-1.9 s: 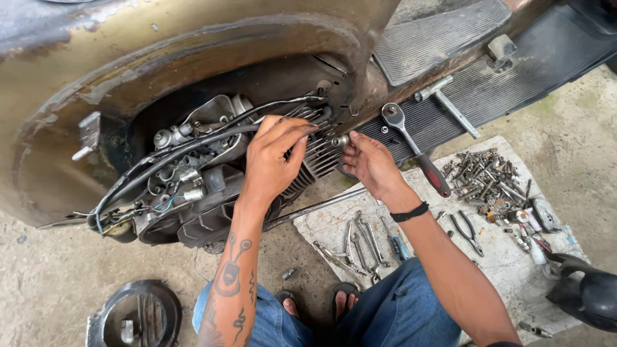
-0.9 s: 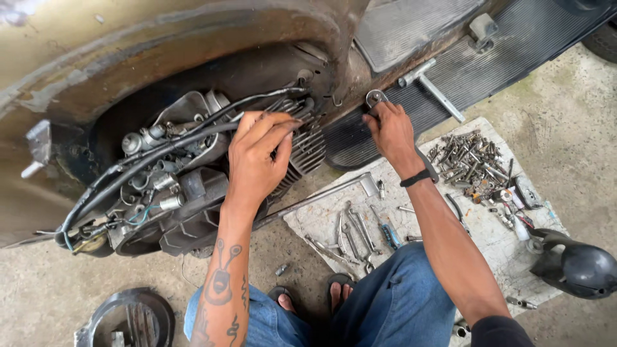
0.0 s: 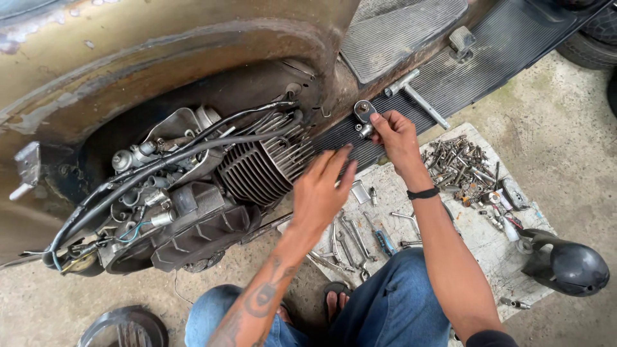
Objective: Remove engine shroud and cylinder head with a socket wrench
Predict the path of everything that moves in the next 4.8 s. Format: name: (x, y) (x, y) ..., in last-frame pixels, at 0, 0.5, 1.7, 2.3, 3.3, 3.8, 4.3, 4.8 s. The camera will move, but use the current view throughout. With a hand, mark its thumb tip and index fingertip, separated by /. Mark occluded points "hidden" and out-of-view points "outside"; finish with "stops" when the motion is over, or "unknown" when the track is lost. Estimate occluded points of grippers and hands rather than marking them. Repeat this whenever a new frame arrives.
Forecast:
left hand: (349, 162)/(348, 148) (359, 152)/(356, 144) (357, 187)/(358, 179) (337, 190)/(340, 185) (352, 202)/(353, 197) (274, 136)/(280, 133) (248, 106)/(239, 102) (253, 130)/(250, 96)
right hand: (371, 114)/(372, 127) (366, 125)/(368, 130) (348, 142)/(353, 126) (342, 163)/(330, 159) (335, 153)/(337, 151) (328, 156)/(316, 144) (284, 159)/(290, 124) (277, 135)/(296, 135)

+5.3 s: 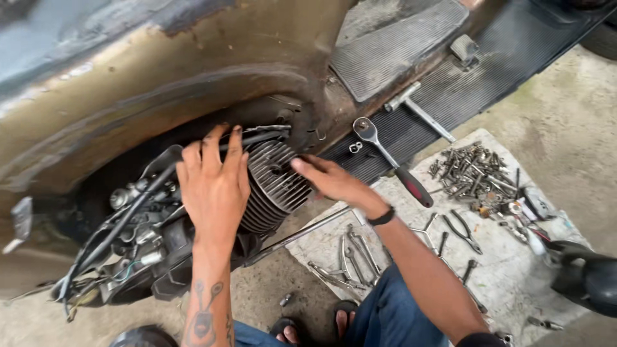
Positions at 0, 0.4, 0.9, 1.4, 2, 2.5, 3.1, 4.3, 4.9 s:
slim chrome socket: hidden hidden hidden hidden (547, 319) (534, 346) (536, 341) (529, 330) (523, 329)
long chrome socket: hidden hidden hidden hidden outside outside outside outside (598, 319)
left hand: (246, 155)/(242, 129) (249, 147)/(245, 130) (253, 149)/(253, 138) (296, 165)/(298, 154) (455, 279)/(461, 280) (443, 288)/(446, 287) (430, 284)/(433, 283) (423, 277)/(424, 277) (414, 274)/(417, 275)
right hand: (301, 159)/(315, 157) (378, 139)/(369, 130) (395, 137)/(393, 132) (383, 145)/(391, 136) (449, 311)/(445, 306) outside/(539, 344) (527, 346)/(537, 343) (520, 325)/(526, 329) (574, 325)/(574, 331)

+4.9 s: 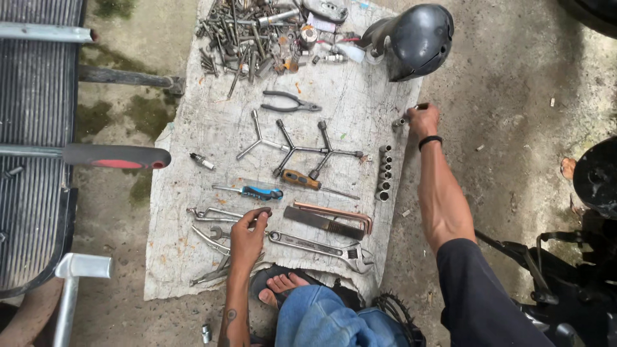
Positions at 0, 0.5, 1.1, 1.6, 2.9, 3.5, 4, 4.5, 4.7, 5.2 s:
long chrome socket: (412, 112) (475, 156) (560, 179) (430, 116) hidden hidden hidden hidden hidden hidden
left hand: (264, 214)/(269, 210) (357, 181)/(356, 170) (391, 190)/(395, 179) (310, 192)/(314, 186) outside/(39, 326) outside/(27, 320) outside outside outside outside
right hand: (415, 105)/(419, 107) (404, 153)/(402, 157) (407, 174)/(402, 187) (414, 108)/(412, 109) (67, 177)/(56, 142) outside unknown

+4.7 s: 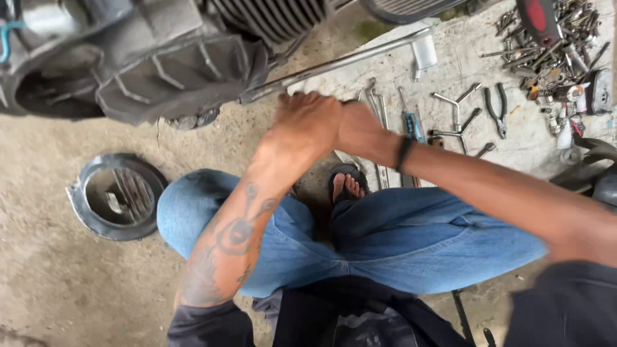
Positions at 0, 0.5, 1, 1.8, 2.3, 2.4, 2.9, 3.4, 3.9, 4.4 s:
chrome socket: hidden hidden (438, 16) outside outside outside outside outside outside outside
left hand: (332, 116)/(331, 122) (353, 109)/(342, 99) (449, 15)/outside outside outside outside outside outside outside outside
right hand: (329, 133)/(337, 129) (294, 157)/(295, 136) (441, 31)/(456, 1) outside outside outside outside outside outside outside

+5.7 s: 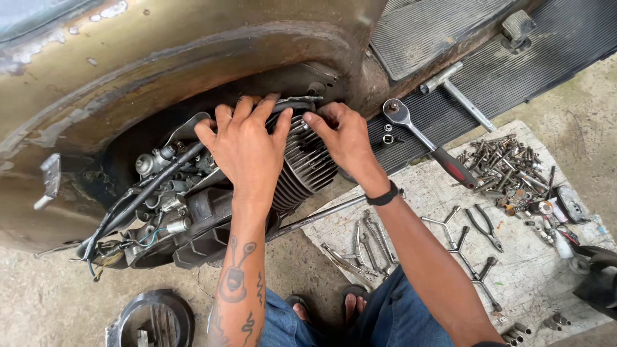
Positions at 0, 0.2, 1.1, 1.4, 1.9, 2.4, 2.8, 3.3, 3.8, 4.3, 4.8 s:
right hand: (311, 111)/(317, 118) (312, 119)/(312, 115) (315, 112)/(313, 112) (314, 114)/(313, 114) (315, 123)/(313, 116) (318, 112)/(318, 120) (314, 114)/(316, 113) (312, 111)/(317, 118) stops

